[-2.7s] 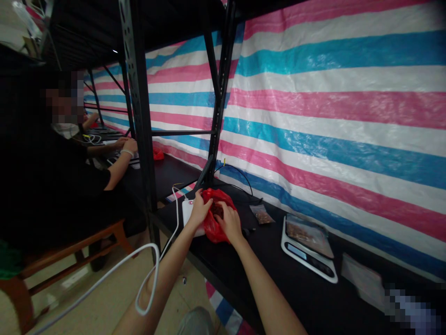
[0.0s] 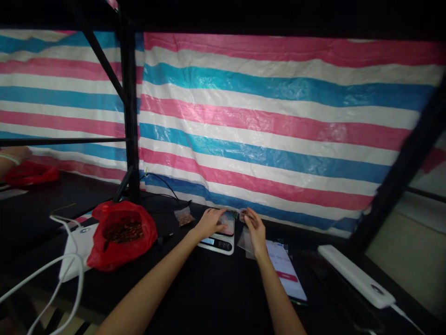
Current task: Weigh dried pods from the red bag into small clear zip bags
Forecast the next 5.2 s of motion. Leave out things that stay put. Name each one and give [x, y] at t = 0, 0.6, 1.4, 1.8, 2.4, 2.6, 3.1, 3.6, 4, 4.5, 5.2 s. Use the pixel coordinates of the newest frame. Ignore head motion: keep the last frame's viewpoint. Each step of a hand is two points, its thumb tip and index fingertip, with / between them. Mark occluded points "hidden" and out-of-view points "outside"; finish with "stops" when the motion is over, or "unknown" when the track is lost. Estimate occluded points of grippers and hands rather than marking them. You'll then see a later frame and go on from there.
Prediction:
small clear zip bag with pods: [227, 221] [224, 220] [226, 220] [225, 220] [225, 219] [225, 219] [225, 219] [225, 218] [226, 218] [226, 220] [218, 220]
small clear plastic scoop: [247, 217] [237, 217] [239, 214] [238, 214] [237, 213] [237, 214] [236, 214] [236, 214] [238, 212] [250, 216] [243, 218]
left hand: [228, 228]/[228, 210] [226, 223]/[225, 208] [235, 225]/[233, 213] [233, 223]/[231, 211] [232, 221]/[231, 211] [232, 221]/[232, 211] [232, 220]/[233, 210] [232, 221]/[233, 212] [231, 221]/[233, 211] [227, 218]/[227, 203] [202, 215]/[204, 216]
right hand: [246, 216]/[248, 208] [238, 218]/[240, 211] [243, 216]/[243, 207] [242, 217]/[243, 207] [242, 216]/[241, 208] [241, 216]/[241, 208] [240, 217]/[239, 209] [240, 216]/[238, 209] [242, 215]/[244, 207] [255, 216]/[254, 215] [247, 216]/[248, 210]

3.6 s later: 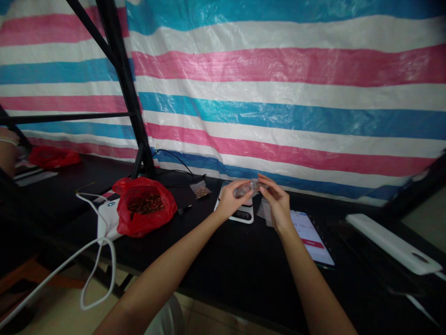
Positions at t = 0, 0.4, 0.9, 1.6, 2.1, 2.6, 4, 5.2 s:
small clear zip bag with pods: [244, 190] [245, 190] [243, 192] [235, 192] [235, 192] [239, 191] [242, 188] [243, 189]
small clear plastic scoop: [256, 185] [259, 183] [271, 187] [264, 190] [261, 190] stops
left hand: [252, 192]/[253, 183] [252, 192]/[252, 182] [246, 190]/[245, 175] [218, 188]/[220, 188] [218, 188]/[221, 189] [243, 197]/[240, 175] [251, 192]/[251, 183] [251, 194]/[251, 187]
right hand: [262, 187]/[259, 180] [264, 186]/[265, 177] [277, 187]/[275, 186] [268, 187]/[268, 181] [263, 189]/[266, 186] [258, 190]/[262, 184] [257, 187]/[256, 180] [255, 189]/[255, 181]

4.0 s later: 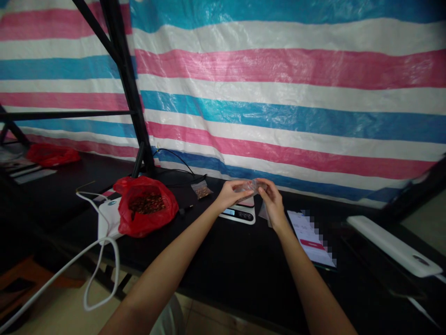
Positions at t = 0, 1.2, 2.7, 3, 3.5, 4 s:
small clear zip bag with pods: [245, 188] [245, 189] [238, 182] [237, 182] [219, 179] [224, 176]
small clear plastic scoop: [261, 186] [261, 189] [264, 187] [263, 189] [263, 194] [264, 195]
left hand: [253, 192]/[253, 184] [253, 194]/[253, 188] [245, 186]/[243, 177] [244, 185]/[242, 175] [214, 167]/[217, 168] [224, 170]/[222, 166]
right hand: [260, 188]/[258, 181] [257, 189]/[257, 182] [269, 186]/[268, 179] [267, 188]/[269, 187] [262, 193]/[264, 193] [264, 194]/[266, 195]

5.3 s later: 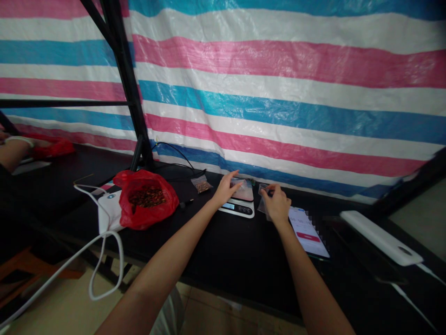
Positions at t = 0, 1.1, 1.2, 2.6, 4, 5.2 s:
left hand: [241, 182]/[240, 171] [222, 173]/[224, 173] [223, 173]/[224, 173] [225, 174]/[226, 174] [237, 175]/[238, 177] [235, 174]/[236, 177]
right hand: [264, 190]/[268, 189] [263, 191]/[266, 189] [263, 191]/[266, 189] [249, 182]/[251, 184] [251, 178]/[252, 173] [249, 179]/[247, 182]

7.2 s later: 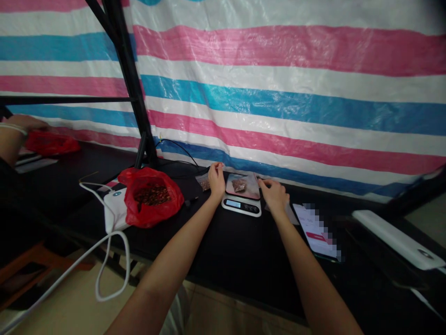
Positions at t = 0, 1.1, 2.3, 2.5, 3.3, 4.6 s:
small clear zip bag with pods: [242, 185] [242, 185] [251, 188] [251, 188] [249, 186] [245, 184]
left hand: [219, 165]/[222, 165] [222, 169]/[224, 170] [248, 183]/[248, 184] [248, 181]/[245, 187] [250, 183]/[245, 187] [252, 194]/[252, 178]
right hand: [259, 181]/[260, 184] [266, 182]/[268, 184] [254, 181]/[250, 181] [252, 182]/[247, 184] [250, 180]/[247, 181] [247, 180]/[244, 181]

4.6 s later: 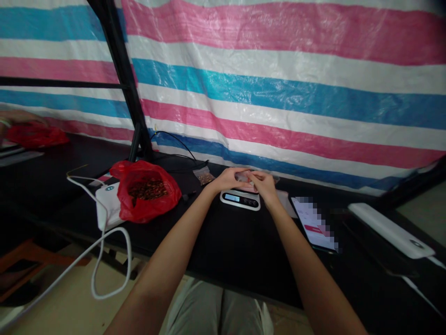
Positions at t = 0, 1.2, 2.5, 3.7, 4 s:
small clear zip bag with pods: [244, 178] [233, 168] [229, 182] [246, 176] [237, 170]
small clear plastic scoop: hidden [274, 173] [169, 185] [264, 178] [260, 169]
left hand: [251, 188]/[252, 172] [237, 163]/[239, 158] [118, 215]/[102, 201] [255, 184]/[255, 168] [248, 169]/[245, 158]
right hand: [246, 174]/[243, 175] [269, 174]/[276, 165] [166, 192]/[166, 178] [264, 183]/[264, 173] [258, 174]/[258, 164]

